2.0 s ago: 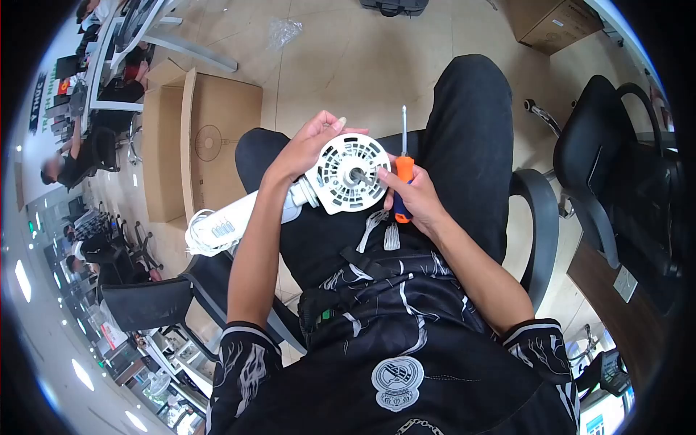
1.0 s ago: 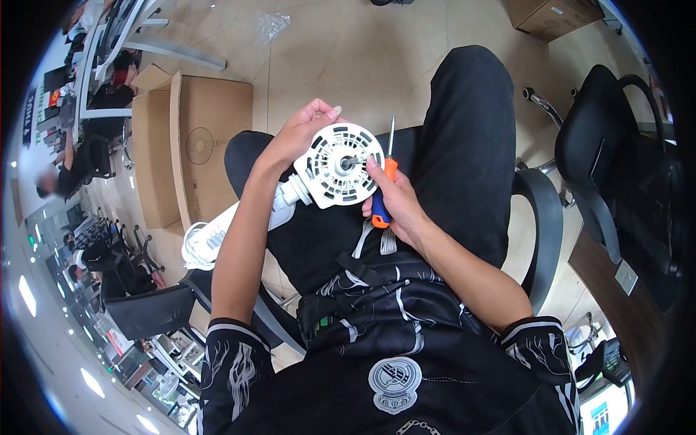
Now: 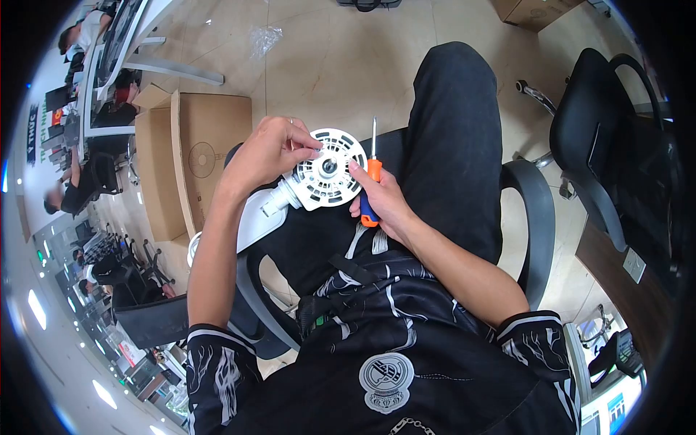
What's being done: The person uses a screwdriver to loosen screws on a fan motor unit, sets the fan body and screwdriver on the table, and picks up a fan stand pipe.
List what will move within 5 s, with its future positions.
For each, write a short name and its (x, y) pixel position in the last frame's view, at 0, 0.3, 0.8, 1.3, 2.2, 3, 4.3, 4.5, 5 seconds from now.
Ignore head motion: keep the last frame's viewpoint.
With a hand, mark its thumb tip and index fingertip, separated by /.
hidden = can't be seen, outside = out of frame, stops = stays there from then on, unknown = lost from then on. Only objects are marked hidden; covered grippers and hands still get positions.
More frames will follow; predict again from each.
white fan body with motor unit: (310, 181) (310, 181) (308, 182) (308, 180) (307, 181) (310, 174) (415, 156) (420, 151) (412, 154)
orange and blue screwdriver: (374, 172) (374, 172) (374, 172) (375, 172) (370, 168) (380, 170) (507, 143) stops
left hand: (313, 154)/(319, 144) (316, 155)/(319, 143) (316, 157)/(318, 145) (356, 139)/(357, 146) (295, 178)/(274, 187) (308, 183)/(291, 189) (414, 181)/(400, 135) (420, 174)/(408, 130) (410, 174)/(395, 132)
right hand: (349, 162)/(346, 177) (349, 163)/(347, 178) (348, 163)/(347, 178) (349, 164)/(349, 177) (345, 163)/(344, 171) (357, 161)/(354, 168) (502, 135)/(504, 143) stops

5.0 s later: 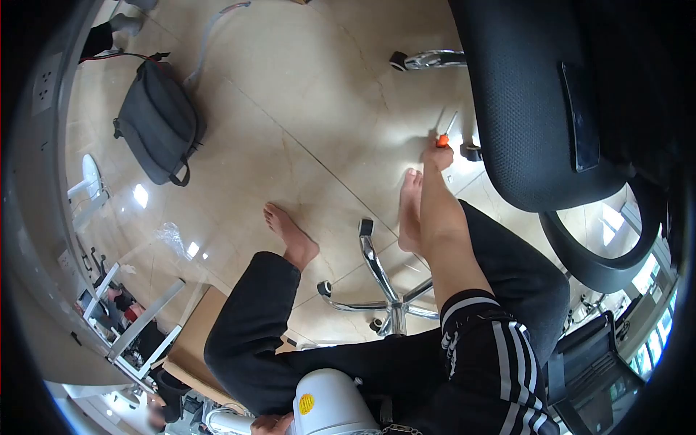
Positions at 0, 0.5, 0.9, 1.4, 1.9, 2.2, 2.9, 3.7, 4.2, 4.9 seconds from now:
white fan body with motor unit: (323, 407) (312, 421) (283, 427) (277, 427) (288, 434) outside outside outside stops
orange and blue screwdriver: (443, 140) (399, 151) (251, 354) outside (265, 433) (267, 434) outside (278, 434) (273, 433) outside
left hand: outside/(296, 414) outside/(291, 425) outside/(277, 427) outside/(282, 424) outside/(261, 423) outside outside outside stops
right hand: (432, 136)/(436, 146) (386, 145)/(382, 151) (225, 355)/(232, 344) outside/(260, 430) outside/(273, 434) outside (288, 434)/outside (285, 432)/outside (280, 433)/(268, 433) outside

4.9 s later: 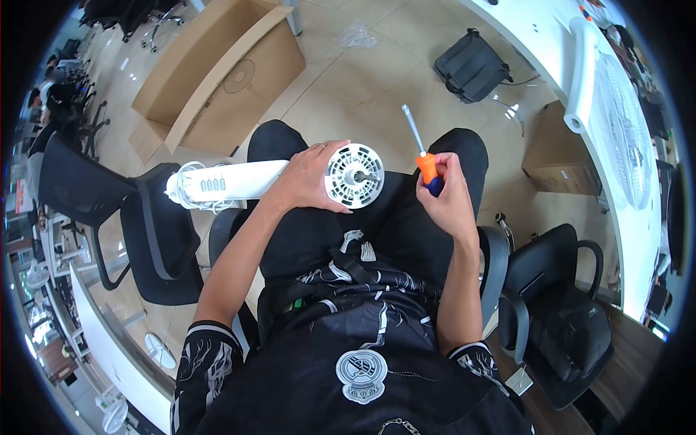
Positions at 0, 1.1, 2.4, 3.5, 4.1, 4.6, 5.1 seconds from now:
white fan body with motor unit: (332, 177) (343, 177) stops
orange and blue screwdriver: (426, 165) (416, 179) (397, 160) (410, 161) stops
left hand: (345, 211)/(348, 143) (352, 210)/(362, 144) (353, 210)/(363, 142) (350, 207)/(371, 145) stops
right hand: (422, 179)/(434, 161) (426, 194)/(425, 174) (417, 166)/(430, 138) (409, 162)/(433, 138) (406, 161)/(435, 146) (408, 153)/(431, 134) (410, 164)/(435, 140)

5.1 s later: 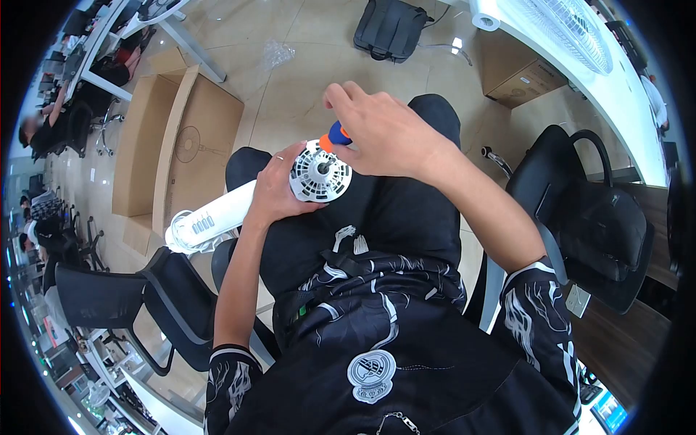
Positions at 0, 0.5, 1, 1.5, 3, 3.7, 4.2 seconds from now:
orange and blue screwdriver: (329, 140) (325, 137) (329, 138) (327, 138) outside outside outside
left hand: (318, 202)/(305, 144) (319, 202)/(305, 143) (319, 203)/(307, 143) (319, 203)/(307, 143) (325, 204)/(311, 140) (323, 206)/(311, 139) (326, 188)/(310, 135)
right hand: (331, 140)/(341, 108) (319, 138)/(331, 105) (324, 143)/(341, 109) (320, 146)/(323, 110) outside outside outside

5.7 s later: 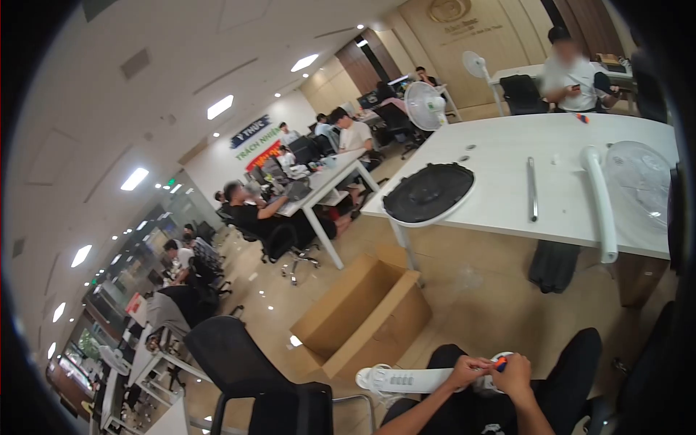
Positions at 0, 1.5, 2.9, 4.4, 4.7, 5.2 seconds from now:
white fan body with motor unit: (440, 381) (476, 377) (487, 376) stops
orange and blue screwdriver: (500, 363) (524, 354) (533, 369) (533, 369) (534, 370) (541, 374)
left hand: (487, 371)/(491, 366) (496, 397)/(496, 392) (504, 395)/(509, 388) (501, 398)/(508, 388) (489, 399)/(488, 354) (493, 396)/(499, 357)
right hand: (488, 372)/(502, 364) (509, 357)/(514, 366) (509, 368)/(515, 368) (510, 365)/(517, 369) (510, 365)/(517, 369) (517, 361)/(520, 369)

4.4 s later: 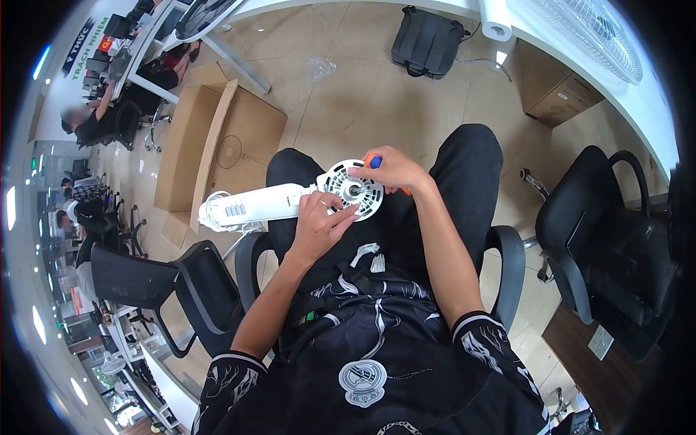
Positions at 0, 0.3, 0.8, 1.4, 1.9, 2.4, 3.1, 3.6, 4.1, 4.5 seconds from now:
orange and blue screwdriver: (390, 177) (391, 178) (404, 184) (418, 198) (381, 202) (375, 201) (375, 199) (361, 189) (363, 197) (364, 197)
left hand: (352, 220)/(356, 207) (329, 227)/(305, 164) (338, 219)/(328, 164) (341, 216)/(325, 164) stops
right hand: (347, 173)/(367, 176) (347, 173)/(366, 176) (359, 166)/(372, 175) (438, 158)/(432, 171) (389, 200)/(406, 187) (376, 202)/(396, 186) (376, 195)/(395, 185) (363, 180)/(372, 157) (370, 191)/(389, 165) (372, 187)/(388, 164)

